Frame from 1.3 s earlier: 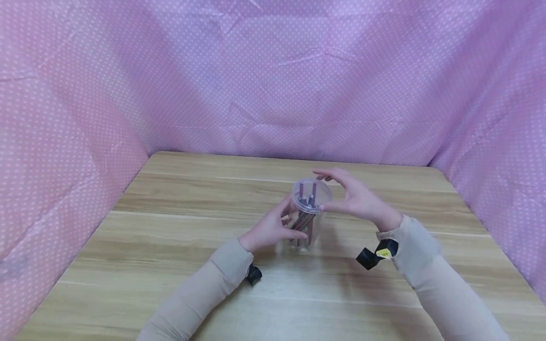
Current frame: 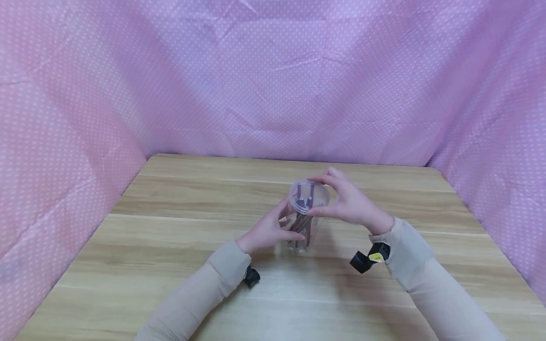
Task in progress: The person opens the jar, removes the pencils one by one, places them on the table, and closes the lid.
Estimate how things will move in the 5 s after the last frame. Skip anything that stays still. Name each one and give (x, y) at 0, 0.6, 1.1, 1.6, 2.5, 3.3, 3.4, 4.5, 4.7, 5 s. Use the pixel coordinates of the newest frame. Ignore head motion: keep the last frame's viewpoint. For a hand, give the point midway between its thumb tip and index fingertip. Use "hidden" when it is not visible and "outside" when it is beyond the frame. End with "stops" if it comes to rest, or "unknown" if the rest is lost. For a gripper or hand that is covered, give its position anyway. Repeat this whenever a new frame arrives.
left hand: (301, 213) (302, 214) (305, 218) (307, 219) (307, 219) (308, 221) (309, 221) (309, 221) (307, 221) (305, 219)
right hand: (307, 197) (310, 196) (314, 200) (319, 197) (317, 202) (319, 202) (319, 202) (323, 200) (322, 201) (316, 202)

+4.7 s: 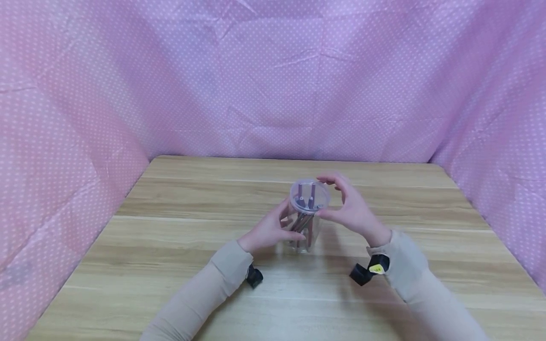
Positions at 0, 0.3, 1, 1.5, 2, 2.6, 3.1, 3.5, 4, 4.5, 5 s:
clear round plastic lid: (310, 195) (307, 193) (308, 195) (310, 196) (309, 194) (308, 194) (308, 194) (309, 195) (308, 193) (316, 186) (348, 180)
right hand: (315, 195) (310, 196) (313, 194) (314, 193) (314, 188) (307, 200) (305, 200) (308, 200) (310, 199) (317, 191) (349, 185)

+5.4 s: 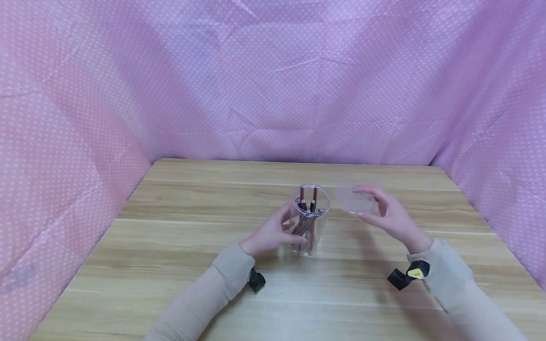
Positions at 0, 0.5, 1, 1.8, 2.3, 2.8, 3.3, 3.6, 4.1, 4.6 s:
clear round plastic lid: (356, 199) (345, 227) (340, 241) (337, 246) stops
right hand: (355, 204) (345, 231) (340, 245) (336, 252) (335, 235) (336, 206) (328, 196) (318, 204) (311, 213) (312, 217)

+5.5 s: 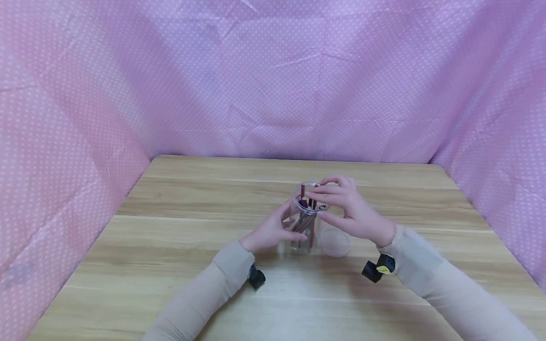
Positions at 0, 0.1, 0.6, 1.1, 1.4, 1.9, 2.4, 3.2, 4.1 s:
dark pencil with eraser tip: hidden hidden hidden hidden hidden hidden (312, 187) (328, 171) (360, 166)
right hand: (309, 203) (309, 202) (310, 195) (306, 195) (305, 195) (304, 191) (313, 160) (346, 132) (379, 130)

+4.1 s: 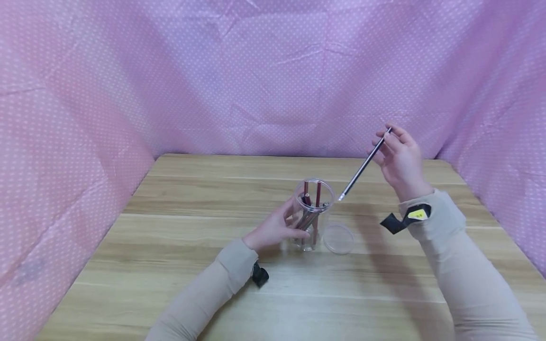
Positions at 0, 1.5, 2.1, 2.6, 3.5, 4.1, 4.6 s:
dark pencil with eraser tip: (365, 164) (368, 224) (364, 227) (360, 229) (367, 233) stops
right hand: (385, 127) (363, 189) (356, 196) (348, 201) (351, 205) (351, 189) (335, 176)

